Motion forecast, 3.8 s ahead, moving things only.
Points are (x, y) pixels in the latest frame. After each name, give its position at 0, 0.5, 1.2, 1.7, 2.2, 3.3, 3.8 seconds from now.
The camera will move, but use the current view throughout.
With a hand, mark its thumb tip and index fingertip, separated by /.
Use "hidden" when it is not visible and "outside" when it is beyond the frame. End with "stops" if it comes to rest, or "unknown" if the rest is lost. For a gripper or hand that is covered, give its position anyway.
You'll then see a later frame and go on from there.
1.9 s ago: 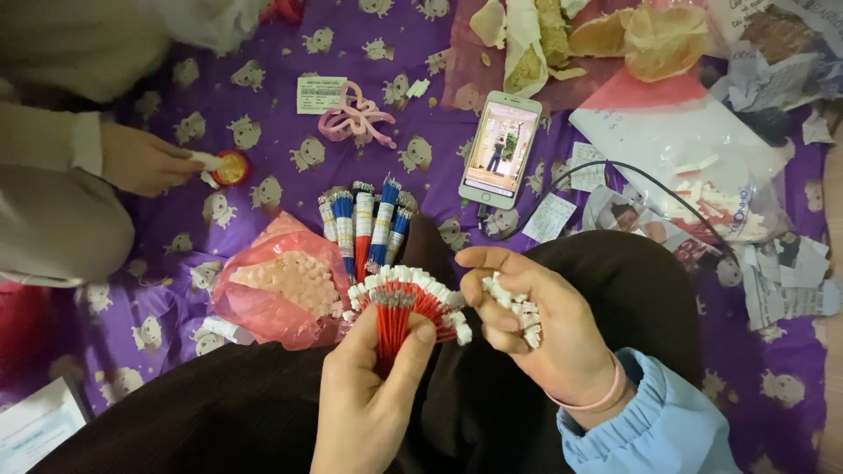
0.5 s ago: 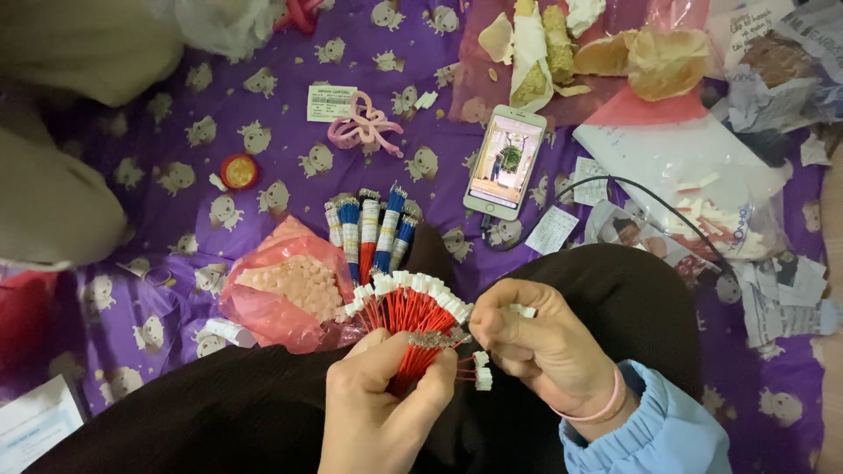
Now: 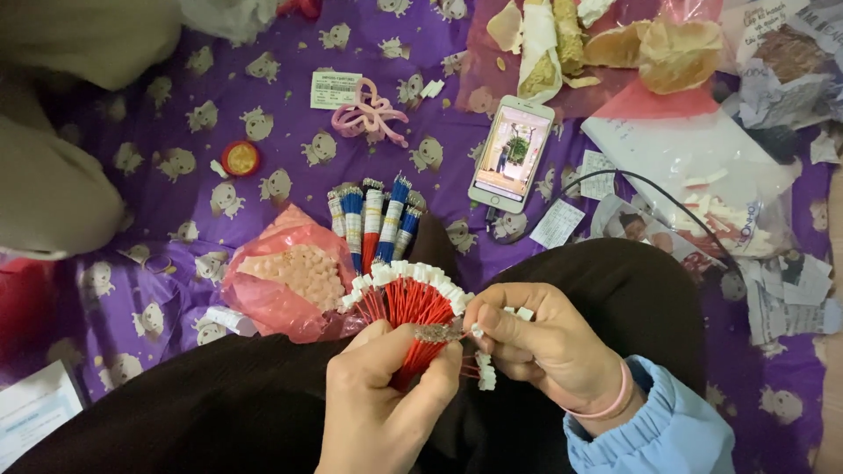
handful of small white plastic connectors: (520, 315) (521, 317) (529, 308) (530, 305) (524, 309) (518, 310) (527, 286)
left hand: (453, 363)/(455, 358) (447, 365)/(448, 367) (436, 329)/(449, 318) (442, 348)/(443, 342) (442, 349)/(442, 352) (443, 349)/(444, 346) (436, 324)/(435, 340)
right hand: (486, 313)/(473, 326) (485, 316)/(474, 331) (517, 272)/(480, 267) (498, 300)/(470, 297) (501, 310)/(478, 304) (482, 319)/(466, 309) (516, 288)/(491, 260)

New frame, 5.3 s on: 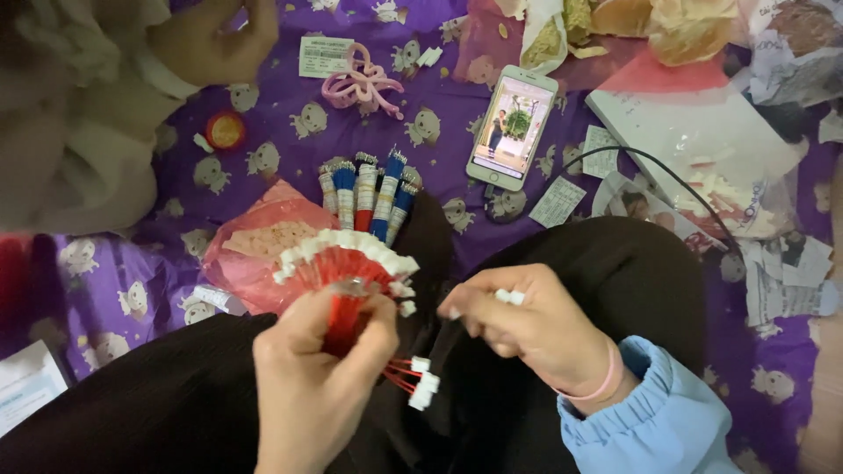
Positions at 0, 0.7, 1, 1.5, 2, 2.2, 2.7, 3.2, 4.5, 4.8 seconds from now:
bundle of red wires with white connectors: (349, 287) (373, 300) (387, 300) (379, 298) (376, 299) (376, 297) (379, 294) (393, 291) (384, 294) (382, 294)
handful of small white plastic connectors: (510, 298) (497, 306) (513, 316) (505, 292) (506, 311) (509, 306) (502, 301) (525, 288) (507, 302) (509, 301)
left hand: (384, 322)/(387, 312) (409, 347)/(415, 333) (426, 345)/(410, 367) (420, 344)/(426, 345) (417, 340)/(413, 347) (424, 346)/(424, 331) (424, 341)/(427, 328) (401, 308)/(400, 284) (428, 343)/(425, 326) (427, 348)/(425, 326)
right hand: (460, 298)/(449, 316) (480, 270)/(460, 268) (484, 270)/(462, 284) (477, 302)/(460, 287) (476, 286)/(448, 294) (479, 286)/(449, 296) (466, 293)/(463, 318) (487, 267)/(461, 278) (476, 307)/(463, 312) (477, 306)/(459, 307)

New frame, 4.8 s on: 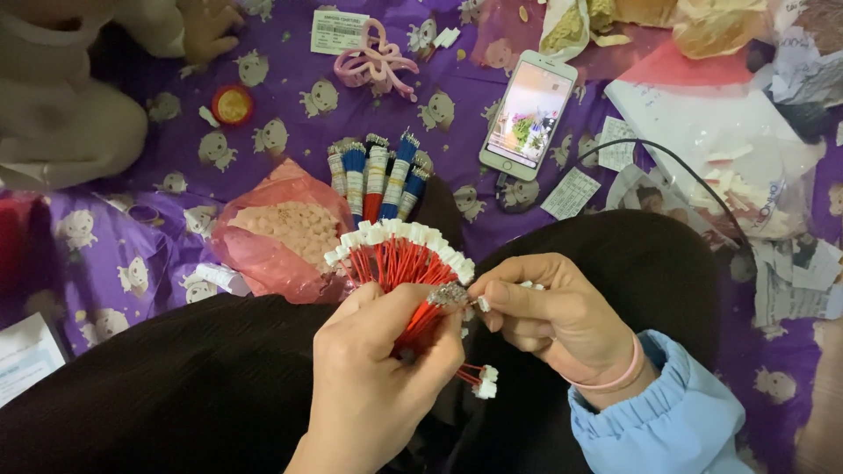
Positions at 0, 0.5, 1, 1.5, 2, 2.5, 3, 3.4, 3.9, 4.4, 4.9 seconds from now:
bundle of red wires with white connectors: (406, 274) (410, 275) (413, 276) (405, 256) (446, 340) (452, 307) (439, 289) (438, 282) (437, 283) (443, 283) (424, 282)
handful of small white plastic connectors: (531, 287) (533, 287) (523, 290) (526, 280) (553, 276) (563, 296) (563, 285) (565, 292) (559, 295) (560, 298) (532, 292)
left hand: (450, 331)/(450, 308) (452, 333)/(446, 319) (454, 327)/(449, 315) (441, 320)/(449, 307) (421, 337)/(455, 317) (468, 314)/(488, 320) (470, 317)/(471, 311) (478, 333)/(478, 336) (474, 335)/(478, 339) (479, 328)/(486, 338) (433, 297)/(446, 295)
right hand: (497, 291)/(479, 291) (497, 291)/(484, 298) (487, 291)/(476, 303) (483, 280)/(471, 286) (539, 235)/(512, 209) (534, 256)/(505, 240) (532, 281)/(502, 269) (532, 299)/(504, 282) (525, 306)/(500, 286) (516, 310)/(496, 296) (526, 267)/(484, 236)

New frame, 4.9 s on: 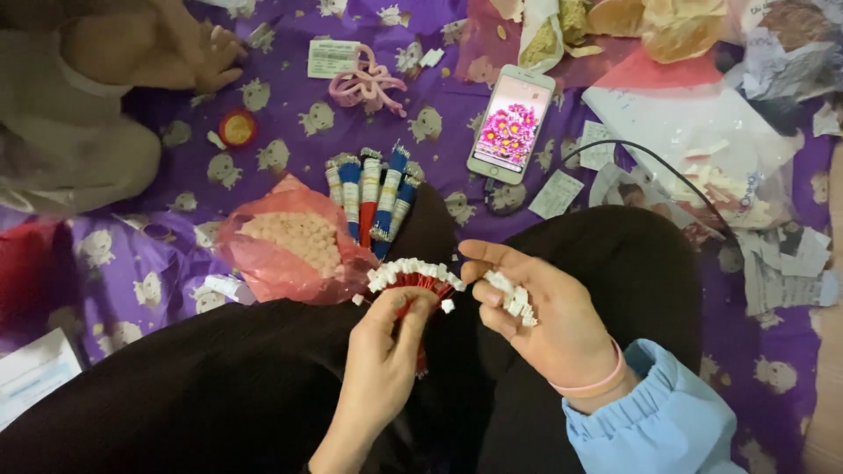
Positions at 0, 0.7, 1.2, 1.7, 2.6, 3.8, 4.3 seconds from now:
bundle of red wires with white connectors: (415, 292) (420, 303) (408, 304) (400, 308) (406, 307) (700, 277) (691, 283)
handful of small white plastic connectors: (514, 299) (519, 315) (489, 307) (488, 310) (491, 316) (754, 394) (744, 412)
left hand: (423, 307)/(436, 305) (445, 345)/(449, 335) (430, 340)/(429, 333) (426, 343)/(428, 337) (432, 341)/(434, 339) (698, 333)/(700, 324) (685, 346)/(692, 336)
right hand: (507, 276)/(469, 248) (490, 293)/(466, 282) (461, 311)/(444, 303) (459, 314)/(443, 310) (455, 323)/(441, 317) (766, 340)/(736, 319) (721, 347)/(698, 320)

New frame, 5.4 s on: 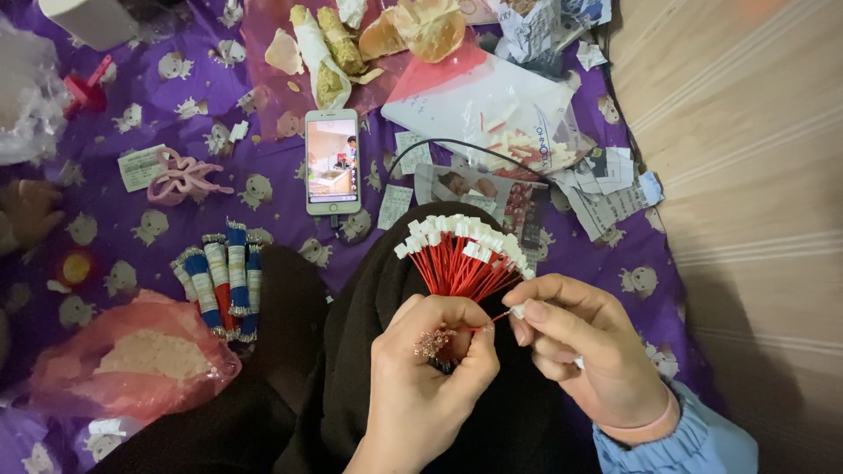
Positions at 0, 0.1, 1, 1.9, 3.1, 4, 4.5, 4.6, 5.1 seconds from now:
bundle of red wires with white connectors: (460, 279) (461, 281) (456, 276) (455, 279) (448, 264) (460, 266) stops
handful of small white plastic connectors: (577, 358) (578, 359) (560, 362) (557, 339) (606, 312) (568, 344) (563, 340) stops
left hand: (485, 340)/(484, 329) (484, 344)/(487, 333) (481, 326)/(479, 317) (490, 342)/(490, 333) (475, 332)/(483, 314) (470, 315)/(460, 291) (472, 324)/(468, 316) (474, 325)/(473, 314) (501, 328)/(503, 316)
right hand: (533, 309)/(508, 298) (534, 309)/(510, 298) (517, 311)/(492, 303) (541, 298)/(520, 306) (587, 271)/(567, 241) (554, 291)/(526, 273) (534, 307)/(503, 292) (532, 306)/(508, 289) (546, 310)/(517, 296)

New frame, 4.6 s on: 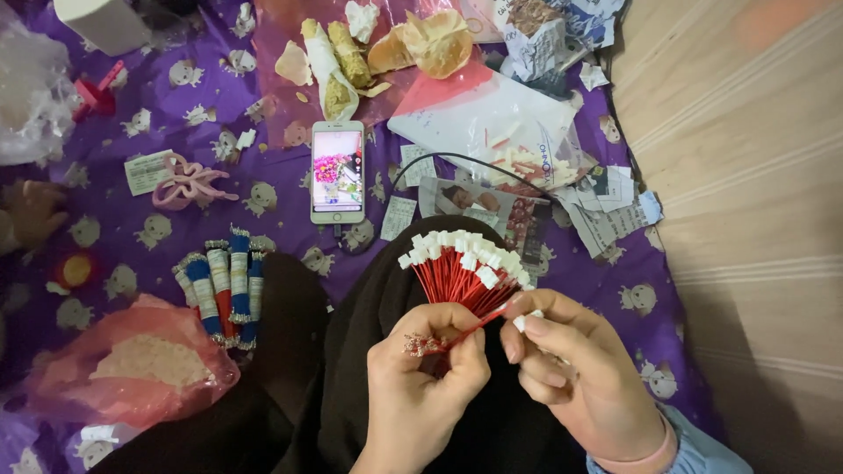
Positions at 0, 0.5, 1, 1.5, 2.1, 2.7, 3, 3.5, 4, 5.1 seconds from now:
handful of small white plastic connectors: (564, 362) (564, 360) (559, 345) (561, 329) (578, 330) (591, 334) (590, 323) (570, 358) (562, 352) (573, 329)
left hand: (478, 344)/(476, 333) (504, 348)/(507, 336) (495, 364)/(497, 360) (496, 363)/(491, 365) (491, 363)/(486, 364) (488, 342)/(491, 320) (487, 348)/(485, 336) (486, 361)/(485, 349) (492, 366)/(493, 354) (492, 367)/(487, 361)
right hand: (534, 327)/(511, 309) (548, 331)/(520, 316) (548, 324)/(526, 320) (546, 325)/(531, 311) (538, 328)/(528, 314) (577, 286)/(547, 268) (590, 299)/(575, 273) (543, 332)/(516, 307) (547, 320)/(530, 326) (540, 319)/(517, 316)

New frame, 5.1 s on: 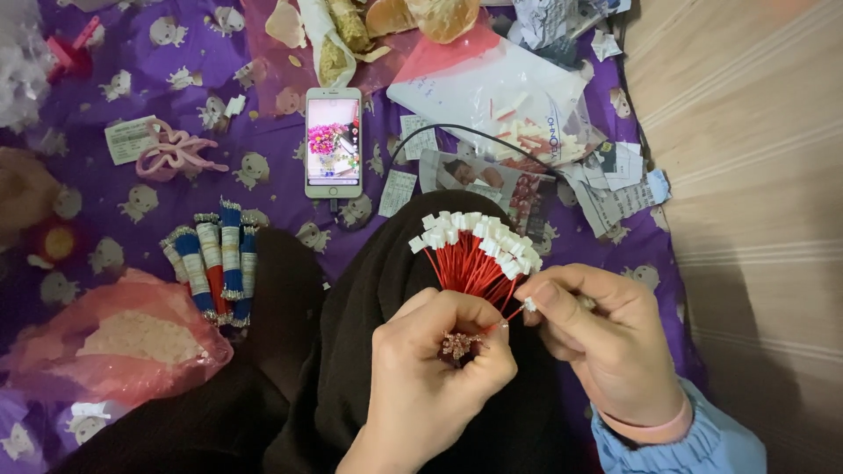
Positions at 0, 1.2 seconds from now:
handful of small white plastic connectors: (584, 303) (582, 279)
left hand: (499, 341)/(494, 334) (507, 325)/(517, 312)
right hand: (549, 292)/(525, 289) (593, 269)/(567, 256)

